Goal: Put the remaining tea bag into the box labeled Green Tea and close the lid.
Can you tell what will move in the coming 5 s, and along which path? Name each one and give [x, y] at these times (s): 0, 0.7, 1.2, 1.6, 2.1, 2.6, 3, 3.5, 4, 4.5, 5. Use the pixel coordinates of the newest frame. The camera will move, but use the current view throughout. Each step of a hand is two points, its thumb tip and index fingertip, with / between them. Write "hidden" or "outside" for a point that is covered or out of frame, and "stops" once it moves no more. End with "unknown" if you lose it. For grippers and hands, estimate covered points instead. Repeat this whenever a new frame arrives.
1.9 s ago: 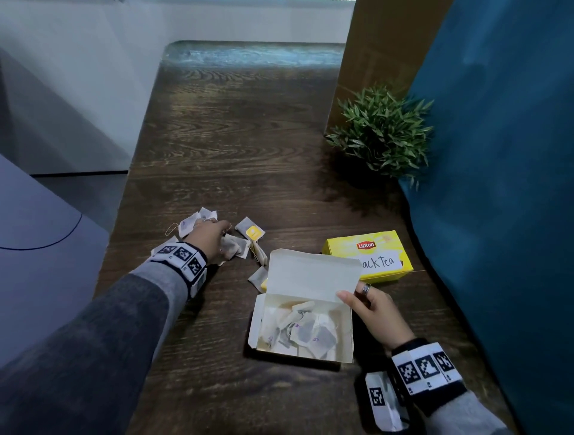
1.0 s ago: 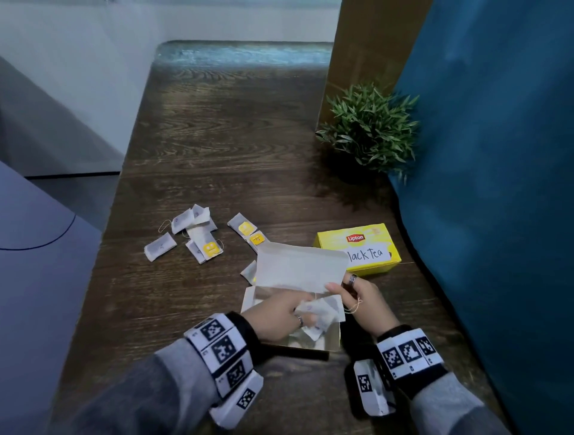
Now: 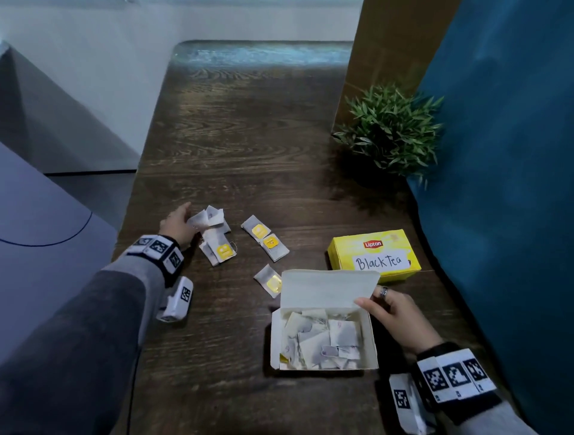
yellow Lipton box labeled Green Tea: [326, 330] [321, 329] [337, 347] [328, 330] [324, 328] [323, 325] [324, 327] [327, 328] stops
bunch of white tea bags: [207, 219] [218, 215] [318, 316] [324, 302] [333, 319] [330, 327] stops
bunch of yellow-tagged tea bags: [265, 237] [265, 237] [265, 237] [265, 237] [265, 237] [265, 237] [265, 237] [265, 237] [273, 242] [274, 243] [292, 319]
left hand: [198, 225]/[189, 204] [212, 225]/[209, 218] [319, 327]/[312, 312] [329, 308]/[320, 298] [319, 330]/[328, 342] [325, 335]/[326, 309] [336, 330]/[337, 337] [266, 283]/[268, 271] [269, 244]/[262, 235] [270, 247]/[275, 232] [294, 332]/[300, 301]
right hand: [354, 300]/[351, 299] [351, 296]/[345, 291] [361, 305]/[350, 304] [361, 296]/[355, 291] [359, 295]/[353, 290] [358, 300]/[351, 290] [356, 298]/[349, 291] [362, 300]/[355, 288] [361, 298]/[354, 292] [358, 294]/[350, 289] [358, 296]/[350, 285]

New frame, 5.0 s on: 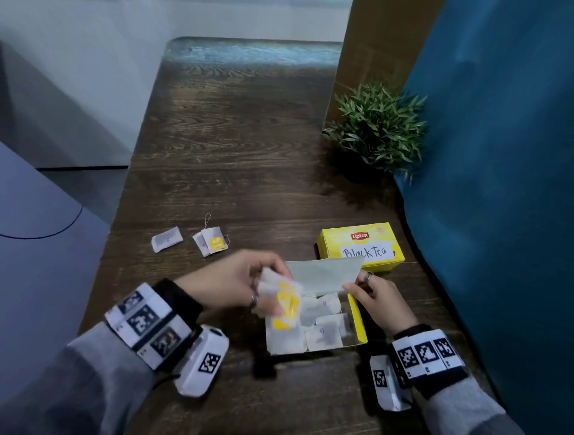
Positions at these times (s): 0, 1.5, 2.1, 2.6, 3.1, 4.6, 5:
yellow Lipton box labeled Green Tea: [316, 316] [304, 308] stops
bunch of yellow-tagged tea bags: [281, 300] [311, 315] [277, 324] stops
bunch of yellow-tagged tea bags: [211, 241] [211, 241] [213, 239] [182, 240] [187, 247] [246, 284] [287, 300]
left hand: [282, 312]/[289, 283] [319, 339]/[312, 334] [219, 241]/[198, 226] [180, 241]/[180, 240] [174, 240]/[178, 237] [260, 301]/[268, 270] [284, 297]/[302, 277]

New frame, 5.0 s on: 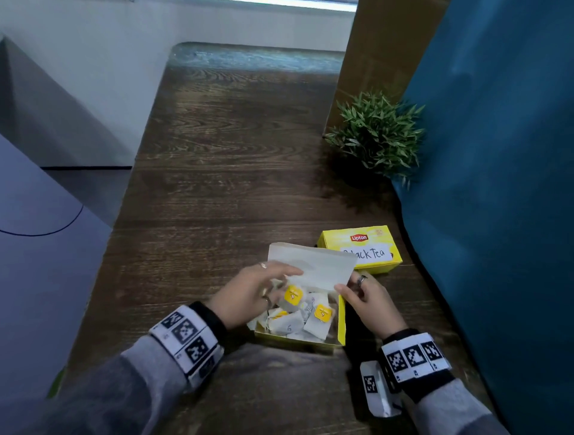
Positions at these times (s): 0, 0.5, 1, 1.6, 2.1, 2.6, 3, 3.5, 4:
yellow Lipton box labeled Green Tea: [302, 306] [286, 306] [268, 302] [267, 302] [266, 308] [264, 304] [263, 303] [265, 300] [280, 268]
bunch of yellow-tagged tea bags: [289, 298] [277, 295] [269, 295] [254, 307] hidden hidden hidden hidden hidden
left hand: [286, 295]/[304, 275] [251, 304]/[267, 281] [270, 298]/[265, 297] [250, 303]/[232, 286] [227, 332]/[236, 277] [230, 330]/[243, 285] [237, 330]/[243, 280] [237, 321]/[248, 285] [255, 290]/[257, 260]
right hand: [337, 285]/[332, 275] [314, 298]/[318, 274] [297, 289]/[298, 283] [297, 290]/[298, 273] [292, 327]/[287, 285] [286, 328]/[280, 297] [287, 327]/[280, 291] [284, 332]/[280, 291] [300, 286]/[303, 278]

